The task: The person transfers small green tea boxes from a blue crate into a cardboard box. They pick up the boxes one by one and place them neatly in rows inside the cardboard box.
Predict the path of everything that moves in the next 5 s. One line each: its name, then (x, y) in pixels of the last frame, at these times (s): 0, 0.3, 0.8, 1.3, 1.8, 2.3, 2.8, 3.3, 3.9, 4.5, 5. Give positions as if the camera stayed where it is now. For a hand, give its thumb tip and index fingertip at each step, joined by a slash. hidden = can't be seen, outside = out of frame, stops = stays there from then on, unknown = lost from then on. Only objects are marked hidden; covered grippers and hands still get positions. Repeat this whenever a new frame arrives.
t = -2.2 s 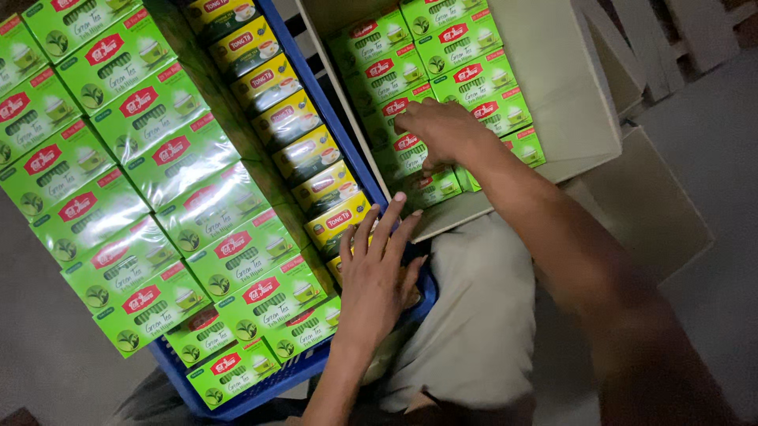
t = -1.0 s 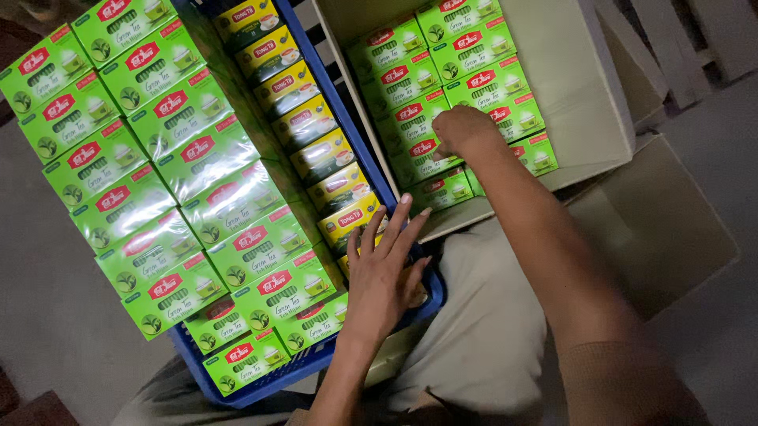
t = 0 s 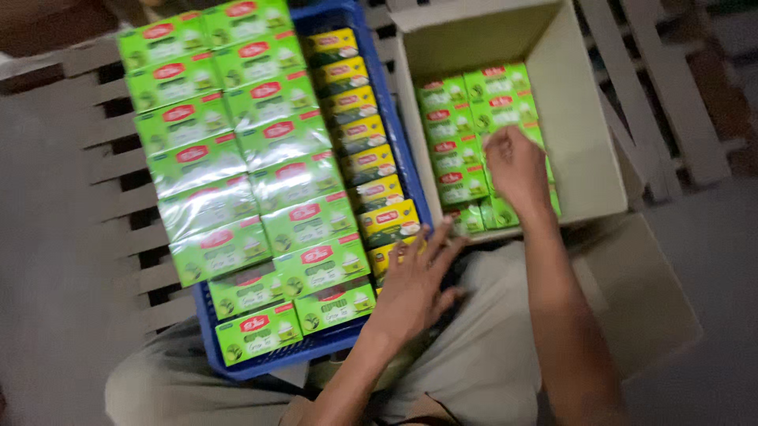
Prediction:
green tea box: (322, 266) (322, 266) (322, 266) (322, 262) (307, 293) (398, 253) (470, 207) (496, 165) (466, 206) (462, 220) (462, 222)
left hand: (456, 294)/(466, 241) (410, 363)/(419, 323) (313, 301)/(284, 259) (309, 292)/(285, 253) (319, 317)/(263, 258) (370, 244)/(353, 191) (437, 201)/(424, 149) (437, 197)/(422, 161) (455, 240)/(453, 219) (448, 255)/(436, 224) (449, 257)/(429, 223)
right hand: (493, 141)/(493, 148) (439, 189)/(441, 195) (443, 176)/(451, 183) (448, 175)/(454, 183) (463, 170)/(466, 174) (451, 253)/(442, 181) (477, 232)/(460, 172) (506, 188)/(498, 140) (475, 220)/(450, 191) (476, 242)/(441, 198) (466, 234)/(455, 204)

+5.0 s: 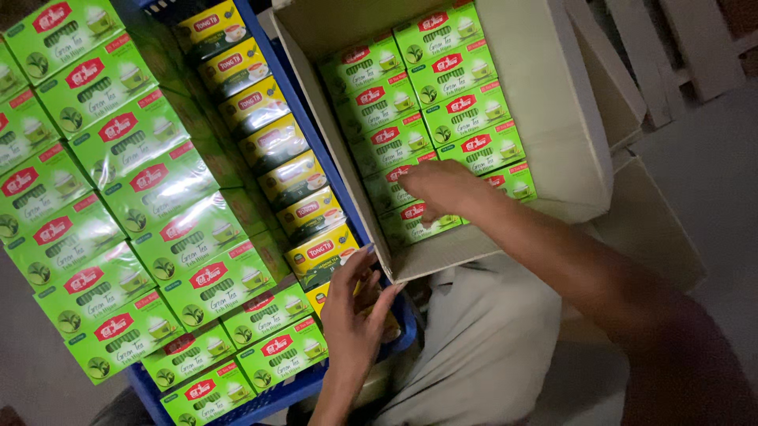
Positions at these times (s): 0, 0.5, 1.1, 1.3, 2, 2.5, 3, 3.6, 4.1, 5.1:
green tea box: (124, 340) (124, 340) (124, 340) (124, 340) (124, 340) (124, 340) (118, 344) (135, 364) outside (334, 363)
left hand: (397, 290)/(366, 254) (396, 286)/(365, 250) (394, 285)/(357, 242) (395, 285)/(356, 242) (373, 382)/(358, 333) (57, 397)/(26, 378) (99, 349)/(74, 311) (162, 370)/(96, 344) (107, 412)/(38, 387) (335, 368)/(306, 284)
right hand: (431, 229)/(415, 192) (429, 182)/(420, 148) (457, 154)/(461, 140) (445, 145)/(457, 128) (408, 214)/(405, 207) (395, 196)/(393, 185) (415, 185)/(412, 179) (425, 183)/(421, 174) (418, 196)/(411, 189) (381, 395)/(366, 283)

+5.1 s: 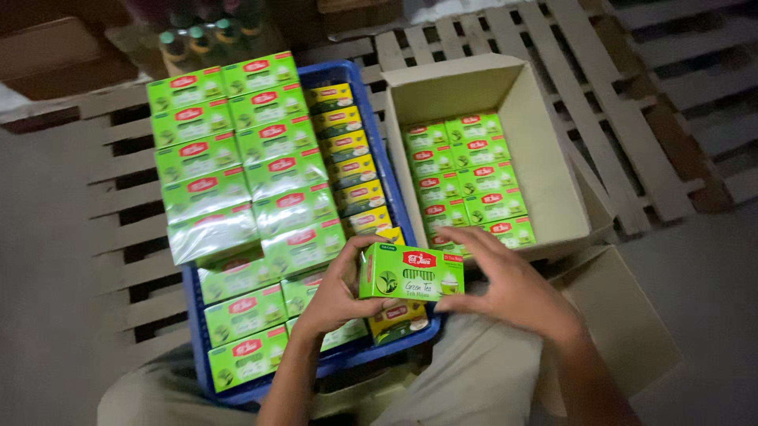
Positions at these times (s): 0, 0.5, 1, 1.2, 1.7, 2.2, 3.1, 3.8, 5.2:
green tea box: (412, 275) (460, 224) (486, 128) (478, 123) (480, 119) (478, 121) (482, 118) stops
left hand: (394, 307)/(383, 244) (431, 250)/(412, 192) (461, 268)/(461, 242) (458, 269)/(460, 242) (456, 271)/(458, 241) (457, 271)/(459, 241) (453, 276)/(452, 251) (322, 298)/(319, 269) (285, 290)/(262, 248)
right hand: (438, 308)/(436, 233) (479, 249)/(467, 195) (501, 148)/(498, 105) (492, 139)/(486, 102) (493, 129)/(490, 114) (495, 145)/(482, 111) (485, 131)/(484, 106) (438, 233)/(437, 215) (465, 238)/(458, 229)

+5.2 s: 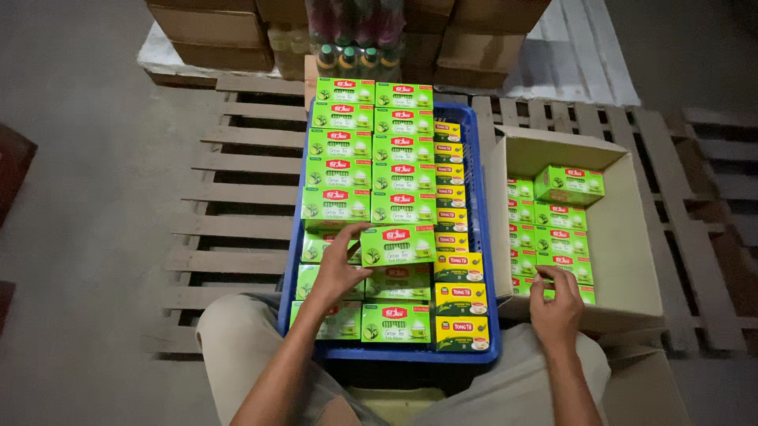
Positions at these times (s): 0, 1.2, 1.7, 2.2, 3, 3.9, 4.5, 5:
green tea box: (398, 246) (568, 251) (553, 229) (532, 175) (519, 175) (529, 174) stops
left hand: (371, 270)/(369, 227) (524, 268)/(520, 222) (534, 296)/(519, 296) (525, 302)/(523, 295) (525, 299)/(525, 293) (520, 310)/(516, 307) (520, 308)/(510, 309) (518, 313)/(531, 285)
right hand: (542, 279)/(538, 269) (567, 281)/(575, 235) (548, 251)/(555, 215) (528, 199)/(532, 163) (514, 198)/(522, 166) (543, 205)/(581, 182) (572, 207)/(583, 182) (535, 240)/(540, 228)

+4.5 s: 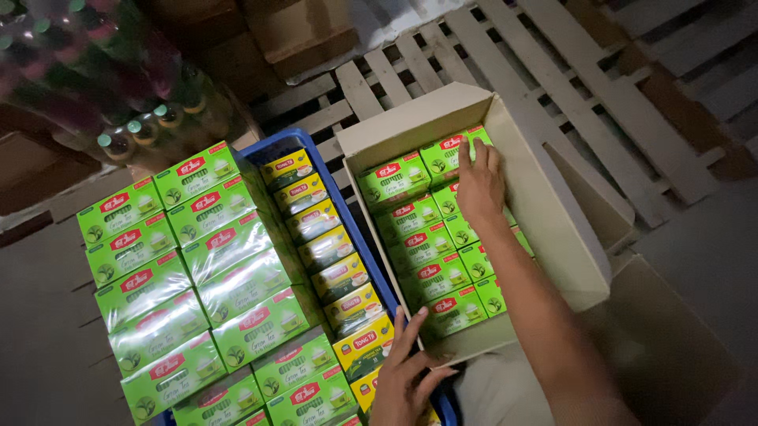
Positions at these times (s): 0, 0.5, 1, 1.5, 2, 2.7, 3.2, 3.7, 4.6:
green tea box: (173, 377) (173, 377) (173, 377) (173, 377) (186, 369) outside outside (385, 374) (485, 201)
left hand: (450, 366)/(442, 369) (442, 396)/(441, 353) outside (194, 418)/(112, 384) (190, 396)/(118, 362) outside outside (376, 390)/(348, 327) (480, 380)/(480, 350)
right hand: (470, 174)/(466, 141) (445, 242)/(447, 219) (421, 296)/(425, 289) (447, 267)/(452, 262) (465, 254)/(466, 250) (461, 266)/(462, 258) (441, 291)/(442, 278) (425, 397)/(414, 309) (503, 223)/(480, 175)

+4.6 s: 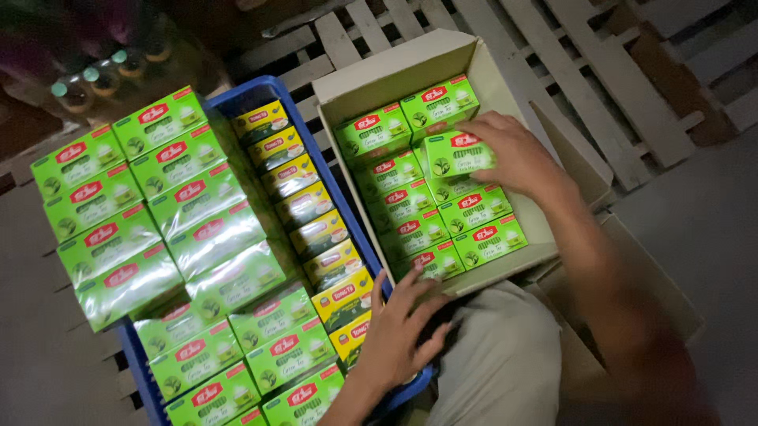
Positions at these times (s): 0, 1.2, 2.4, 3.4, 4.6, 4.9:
green tea box: (462, 154) (448, 144) (448, 140) (439, 147) stops
green tea box: (237, 282) (237, 282) (237, 282) (229, 286) (256, 300) (235, 306)
left hand: (449, 325)/(450, 298) (439, 315)/(444, 287) (434, 322)/(441, 293) (226, 338)/(193, 308) (251, 325)/(212, 293) (243, 345)/(198, 308)
right hand: (480, 178)/(457, 127) (472, 153)/(440, 117) (465, 153)/(457, 106) (411, 250)/(403, 236) (415, 246)/(410, 240) (411, 247)/(412, 240)

